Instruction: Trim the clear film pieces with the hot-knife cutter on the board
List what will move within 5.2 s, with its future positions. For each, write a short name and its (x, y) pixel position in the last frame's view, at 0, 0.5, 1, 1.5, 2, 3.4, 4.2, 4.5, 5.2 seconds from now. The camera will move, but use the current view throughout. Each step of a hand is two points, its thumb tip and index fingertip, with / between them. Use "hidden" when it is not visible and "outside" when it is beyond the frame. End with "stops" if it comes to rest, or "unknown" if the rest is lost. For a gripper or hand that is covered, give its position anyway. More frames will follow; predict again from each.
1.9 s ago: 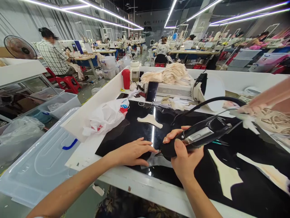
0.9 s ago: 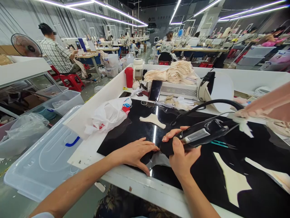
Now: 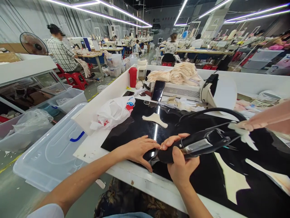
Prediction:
black hot-knife cutter: (198, 145) (204, 144) (221, 137) (209, 131) (209, 132) (210, 146) (213, 142) (228, 140) (213, 141)
clear film piece: (155, 158) (159, 153) (158, 147) (158, 148) (158, 148) (159, 151) (161, 150) (163, 152) (162, 155)
left hand: (153, 173)/(163, 149) (152, 163)/(156, 156) (149, 142)/(152, 142) (159, 160)/(162, 148) (160, 168)/(166, 150) (161, 168)/(169, 148) (157, 161)/(162, 148) (155, 162)/(158, 157) (159, 160)/(165, 158)
right hand: (171, 144)/(179, 137) (179, 143)/(187, 135) (192, 136)/(203, 131) (184, 132)/(194, 127) (184, 132)/(195, 128) (185, 145)/(193, 138) (187, 142)/(196, 136) (199, 140)/(208, 134) (185, 141)/(195, 135)

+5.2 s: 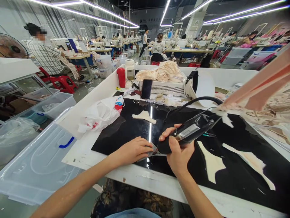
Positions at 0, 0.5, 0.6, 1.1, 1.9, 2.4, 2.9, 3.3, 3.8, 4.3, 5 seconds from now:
clear film piece: (153, 151) (153, 151) (152, 151) (152, 150) (148, 154) (146, 156) (153, 154) (157, 151) stops
left hand: (149, 155)/(155, 153) (149, 156)/(155, 153) (148, 157)/(155, 154) (146, 163)/(155, 155) (146, 164)/(152, 157) (145, 165)/(154, 157) (152, 165)/(160, 155) (153, 163)/(160, 156) (152, 163)/(159, 158) (152, 162)/(159, 158) (152, 159)/(159, 156)
right hand: (168, 134)/(177, 128) (168, 135)/(177, 129) (169, 134)/(178, 128) (171, 134)/(178, 128) (163, 140)/(171, 132) (158, 142)/(166, 134) (183, 133)/(191, 128) (180, 134)/(188, 129) (178, 134)/(187, 129) (184, 134)/(193, 130) (190, 132)/(200, 129)

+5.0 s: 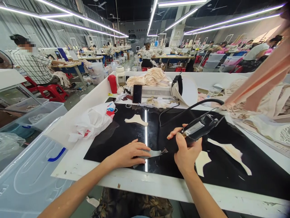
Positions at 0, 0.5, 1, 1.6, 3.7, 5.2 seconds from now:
black hot-knife cutter: (196, 129) (197, 124) (210, 124) stops
clear film piece: (152, 154) (144, 153) (145, 154) (139, 141) hidden hidden
left hand: (146, 162)/(152, 158) (141, 149)/(141, 149) (142, 150)/(142, 151) (138, 140)/(138, 135) (149, 146)/(151, 146) (193, 171)/(192, 163)
right hand: (176, 132)/(185, 127) (180, 131)/(188, 128) (183, 138)/(202, 131) (145, 141)/(145, 145) (185, 158)/(183, 157) (203, 161)/(199, 163)

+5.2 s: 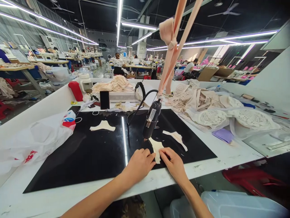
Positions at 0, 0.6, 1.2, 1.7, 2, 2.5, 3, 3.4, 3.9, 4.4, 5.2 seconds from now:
clear film piece: hidden hidden (173, 129) (152, 152) (132, 159) (116, 167) (100, 167) (89, 171) (83, 175) (75, 200) (105, 178)
left hand: (155, 163)/(154, 156) (156, 164)/(155, 157) (158, 163)/(155, 159) (144, 148)/(150, 154) (125, 150)/(130, 158) (109, 161)/(114, 161) (95, 160)/(96, 162) (85, 164)/(84, 165) (78, 168)/(79, 167) (80, 184)/(79, 183) (103, 176)/(103, 168)
right hand: (161, 152)/(159, 154) (164, 149)/(163, 150) (178, 124)/(177, 125) (155, 141)/(153, 151) (135, 146)/(135, 155) (121, 154)/(121, 153) (110, 162)/(112, 162) (100, 169)/(104, 170) (97, 174)/(100, 175) (98, 178)/(96, 177) (113, 177)/(114, 181)

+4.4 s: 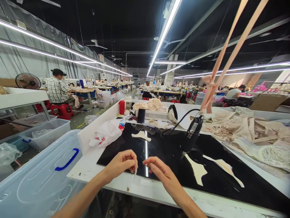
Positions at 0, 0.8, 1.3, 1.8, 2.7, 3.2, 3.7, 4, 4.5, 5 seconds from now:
clear film piece: (135, 173) (150, 174) (158, 165) (157, 163) stops
left hand: (138, 163)/(135, 164) (148, 169)/(146, 165) (152, 164)/(157, 164) (151, 160)/(152, 160) (151, 162)/(151, 162) (151, 162)/(151, 161) stops
right hand: (150, 164)/(144, 166) (156, 175)/(155, 180) (164, 169)/(162, 172) (214, 167)/(211, 168) (217, 163)/(218, 167) (216, 165)/(218, 164) (215, 165)/(217, 164) (215, 166)/(217, 164) (217, 164)/(220, 163) (217, 166)/(220, 164)

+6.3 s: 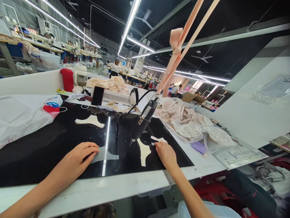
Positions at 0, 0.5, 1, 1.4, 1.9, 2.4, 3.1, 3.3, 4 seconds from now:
clear film piece: hidden (154, 144) (159, 144) (175, 141) (157, 153) (108, 173) (98, 169) (95, 172) (93, 184)
left hand: (96, 154)/(98, 153) (96, 153)/(99, 153) (96, 153)/(98, 152) (96, 152)/(98, 151) (102, 153)/(105, 153) (107, 166)/(102, 170) (88, 154)/(78, 168) (89, 154)/(80, 165) (82, 184)/(82, 186)
right hand: (154, 148)/(155, 144) (153, 148)/(155, 144) (162, 142)/(163, 143) (188, 136)/(183, 136) (161, 143)/(158, 146) (108, 160)/(106, 159) (108, 172)/(115, 184) (102, 183)/(111, 191) (100, 172)/(96, 179)

